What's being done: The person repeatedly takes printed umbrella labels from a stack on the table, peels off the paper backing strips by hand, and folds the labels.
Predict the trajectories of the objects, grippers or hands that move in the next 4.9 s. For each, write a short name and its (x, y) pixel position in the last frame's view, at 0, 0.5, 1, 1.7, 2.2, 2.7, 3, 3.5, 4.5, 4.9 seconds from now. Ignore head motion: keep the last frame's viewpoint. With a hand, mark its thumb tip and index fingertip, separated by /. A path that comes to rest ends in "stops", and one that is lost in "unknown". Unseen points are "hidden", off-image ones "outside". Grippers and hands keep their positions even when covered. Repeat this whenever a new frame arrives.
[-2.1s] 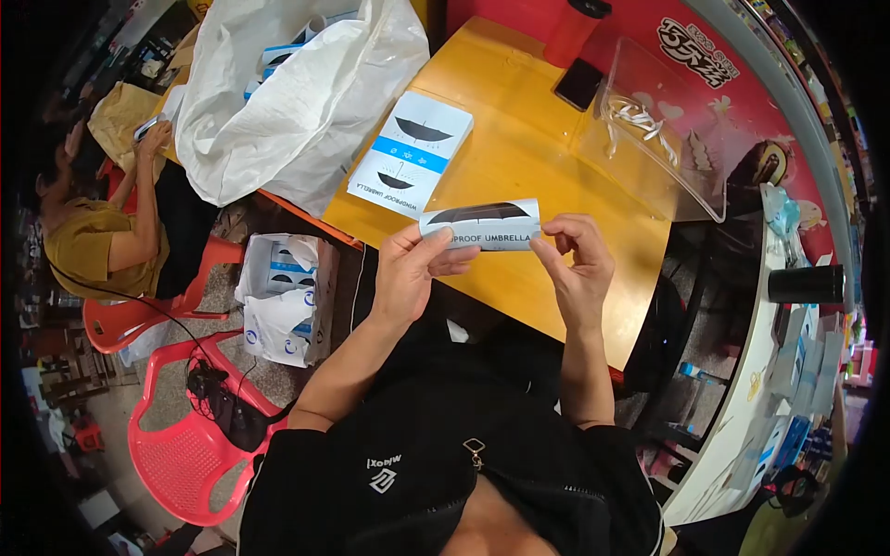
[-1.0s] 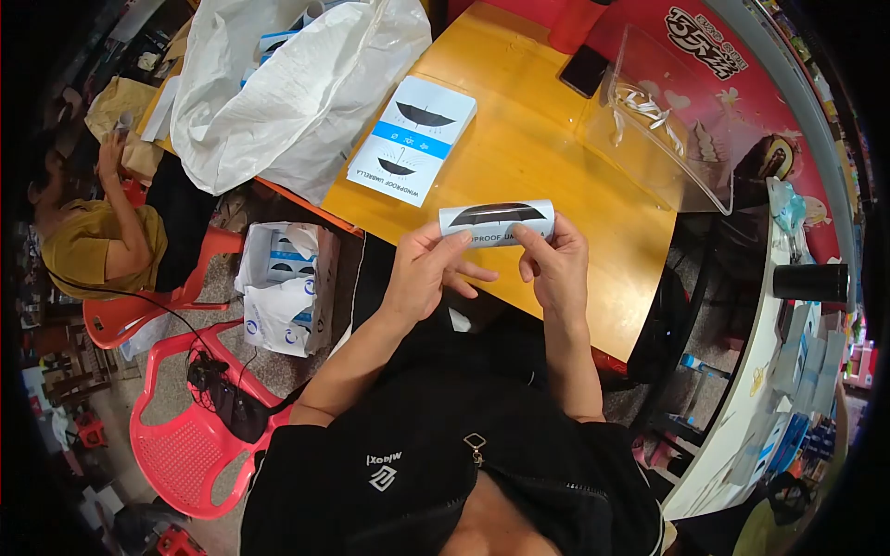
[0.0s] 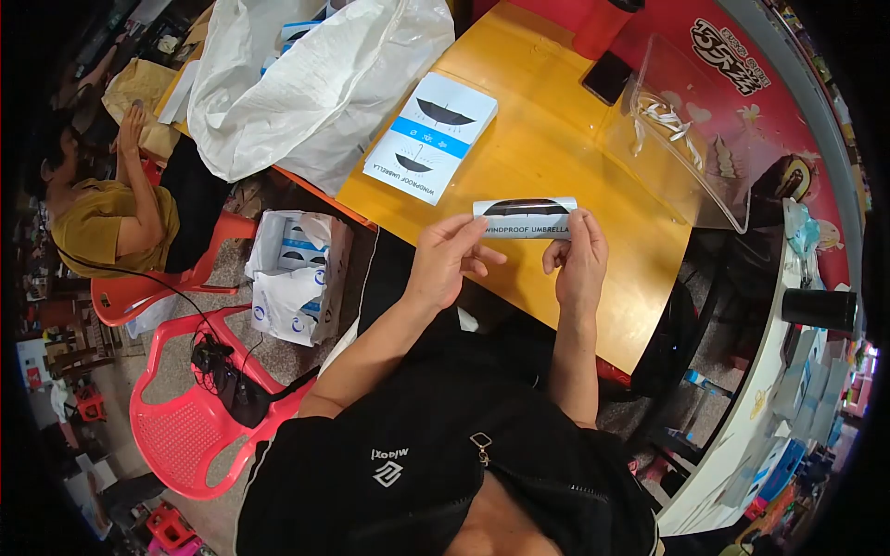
printed umbrella label: (524, 218) (522, 220) (488, 218) hidden hidden hidden hidden hidden hidden hidden
printed umbrella label: (431, 138) (431, 138) (431, 138) (425, 135) (412, 154) (508, 216) (496, 257) (496, 296) (500, 235) (495, 235)
left hand: (483, 221)/(494, 221) (479, 230)/(491, 228) (420, 211)/(423, 216) (325, 145)/(329, 121) (425, 254)/(436, 249) (448, 216)/(458, 191) (459, 256)/(468, 223) (459, 319)/(488, 309) (476, 267)/(494, 261) (482, 266)/(489, 250)
right hand: (573, 214)/(559, 213) (556, 216)/(558, 207) (574, 228)/(558, 239) (427, 199)/(427, 178) (465, 189)/(465, 191) (590, 250)/(608, 216) (570, 288)/(572, 282) (552, 289)/(550, 284) (551, 235)/(552, 234) (542, 236)/(545, 238)

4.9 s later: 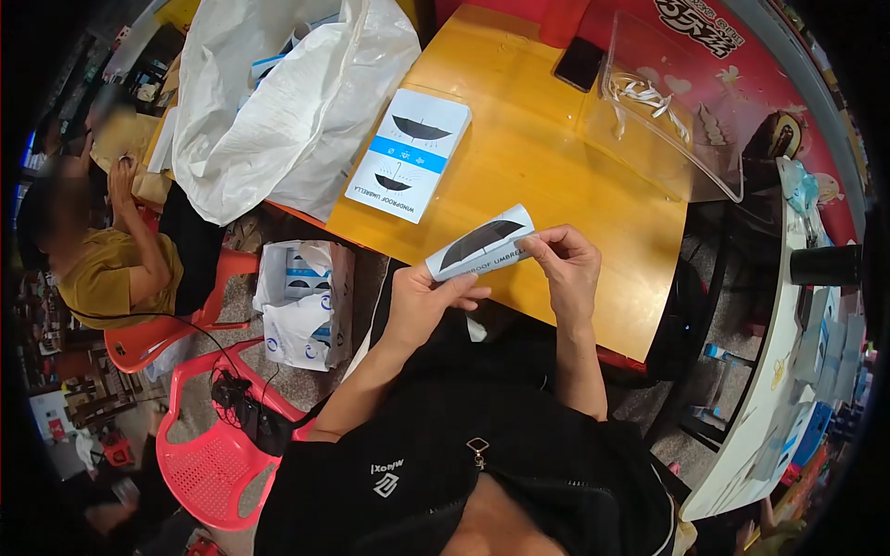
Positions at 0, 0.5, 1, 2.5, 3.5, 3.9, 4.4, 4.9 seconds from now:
printed umbrella label: (480, 245) (473, 249) (461, 256) (442, 254) (441, 265) (448, 273) (437, 268) (441, 255)
left hand: (471, 278)/(476, 260) (461, 273)/(468, 263) (453, 268)/(460, 262) (430, 286)/(426, 269) (408, 295)/(411, 287) (411, 305)/(411, 302) (408, 302)/(409, 300) (411, 286)/(413, 282)
right hand: (527, 238)/(531, 241) (517, 241)/(522, 240) (514, 242)/(517, 248) (504, 255)/(501, 249) (514, 255)/(515, 252) (495, 271)/(498, 263) (507, 295)/(512, 298) (486, 291)/(488, 283)

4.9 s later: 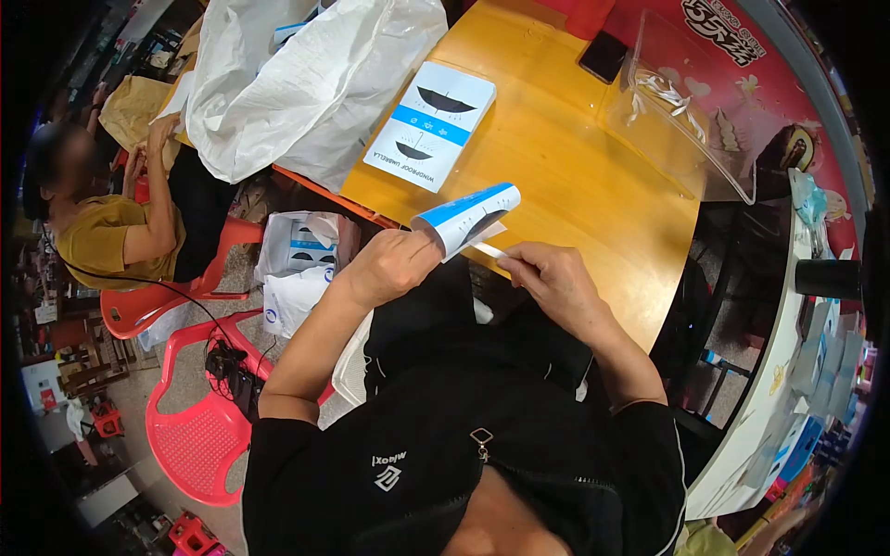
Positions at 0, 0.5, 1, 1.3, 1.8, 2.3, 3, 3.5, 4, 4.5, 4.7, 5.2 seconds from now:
printed umbrella label: (466, 220) (457, 199) (478, 195) (484, 202) (481, 204) (484, 199) (494, 201) (504, 194) (480, 216) (291, 11) hidden hidden
printed umbrella label: (430, 125) (430, 125) (430, 125) (430, 125) (430, 125) (430, 125) (430, 125) (430, 125) (430, 125) (430, 125) (428, 123) (444, 140)
left hand: (429, 253)/(432, 248) (427, 221)/(434, 204) (443, 205)/(455, 198) (449, 220)/(462, 207) (451, 223)/(463, 206) (463, 220)/(473, 207) (490, 214)/(487, 210) (475, 216)/(485, 215) (432, 219)/(442, 224) (293, 17)/(261, 5) (321, 113)/(308, 87) (420, 223)/(458, 206)
right hand: (508, 262)/(510, 254) (729, 137)/(731, 138) (539, 213)/(549, 200) (543, 208)/(546, 206) (543, 199)/(550, 196) (515, 200)/(520, 190) (535, 196)/(529, 197) (503, 206)/(538, 175) (555, 199)/(542, 207) (419, 194)/(433, 155) (429, 188)/(432, 164) (507, 180)/(494, 196)

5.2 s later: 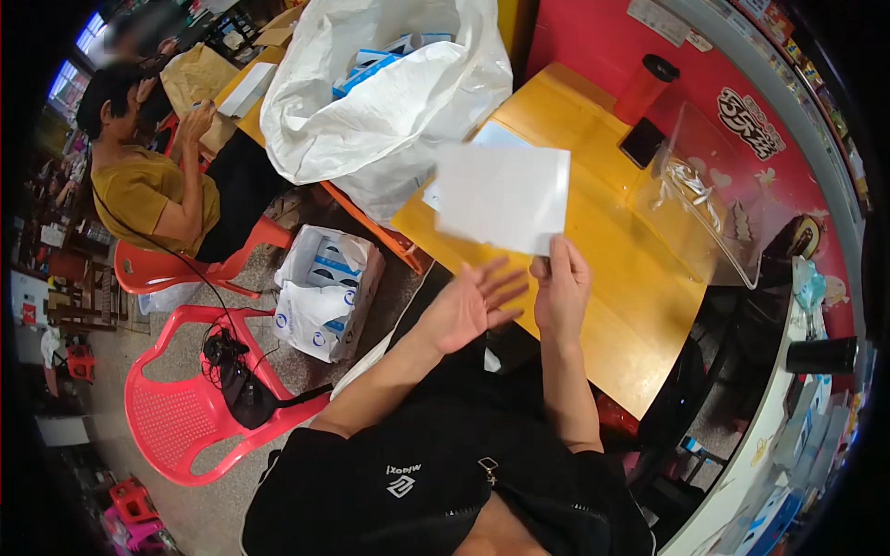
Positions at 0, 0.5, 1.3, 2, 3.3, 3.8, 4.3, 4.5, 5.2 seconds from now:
printed umbrella label: (502, 197) (530, 295) (554, 280) (561, 272) (549, 276) (539, 278) (536, 276) (541, 273) (533, 269)
left hand: (470, 264)/(503, 256) (508, 285)/(518, 266) (533, 289)/(523, 286) (520, 274)/(536, 276) (522, 282)/(537, 278) (514, 274)/(528, 275) (512, 275)/(525, 275) (521, 284)/(531, 279) (513, 284)/(520, 279)
right hand: (552, 242)/(539, 253) (591, 316)/(594, 300) (592, 271)/(591, 276) (604, 281)/(609, 280) (587, 282)/(593, 290) (579, 279)/(576, 280) (577, 278)/(573, 280) (583, 277)/(577, 279) (573, 291)/(581, 275)

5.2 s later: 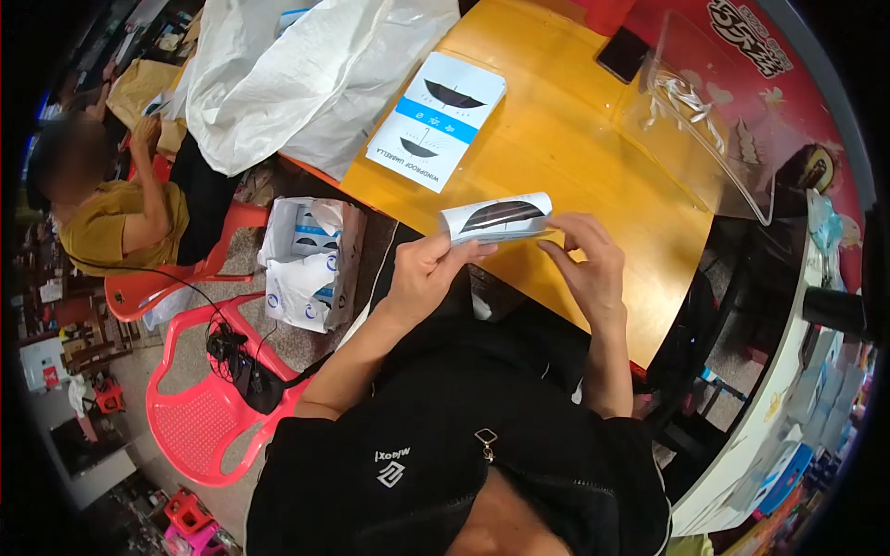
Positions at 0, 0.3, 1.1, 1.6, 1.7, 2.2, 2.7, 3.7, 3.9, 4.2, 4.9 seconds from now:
printed umbrella label: (496, 220) (501, 228) (505, 223) (510, 244) (509, 249) (498, 238) (502, 238) (490, 215) (491, 208) (494, 218) (493, 228)
white paper backing strip: hidden hidden hidden hidden hidden hidden (553, 240) (757, 153) hidden hidden hidden
left hand: (472, 242)/(481, 234) (479, 257)/(486, 241) (468, 252)/(482, 237) (459, 271)/(475, 258) (459, 274)/(472, 265) (450, 265)/(456, 264) (455, 267)/(459, 264) (442, 211)/(461, 201) (444, 210)/(463, 199) (446, 221)/(469, 213) (451, 235)/(469, 223)
right hand: (549, 241)/(556, 220) (553, 247)/(553, 239) (574, 249)/(578, 237) (563, 258)/(561, 256) (558, 260)/(557, 256) (568, 278)/(567, 281) (560, 244)/(553, 243) (750, 162)/(769, 145) (596, 232)/(606, 214) (555, 240)/(563, 233) (539, 244)/(543, 223)

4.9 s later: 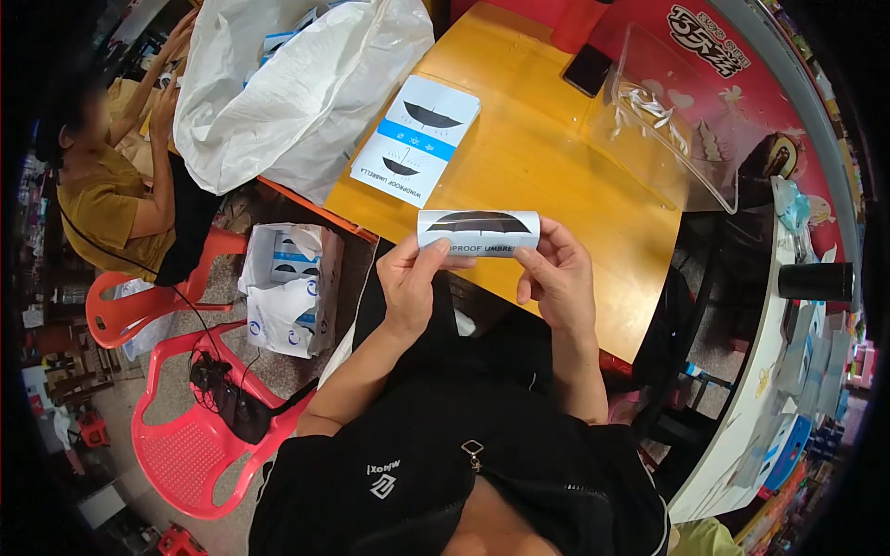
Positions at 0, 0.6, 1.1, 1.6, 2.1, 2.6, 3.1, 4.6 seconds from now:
printed umbrella label: (478, 234) (478, 230) (488, 226) (508, 218) (357, 104) hidden hidden hidden
printed umbrella label: (416, 140) (416, 140) (416, 140) (416, 140) (416, 140) (416, 139) (457, 144) (545, 253)
left hand: (440, 242)/(456, 230) (486, 245)/(479, 233) (472, 234)/(479, 233) (468, 241)/(480, 240) (293, 151)/(309, 153) (239, 129)/(200, 103) (409, 229)/(436, 205) (529, 264)/(551, 257)
right hand: (522, 245)/(524, 227) (501, 236)/(506, 228) (531, 220)/(521, 211) (508, 221)/(539, 195) (550, 192)/(534, 187) (418, 198)/(423, 176) (528, 200)/(504, 185) (601, 265)/(598, 258)

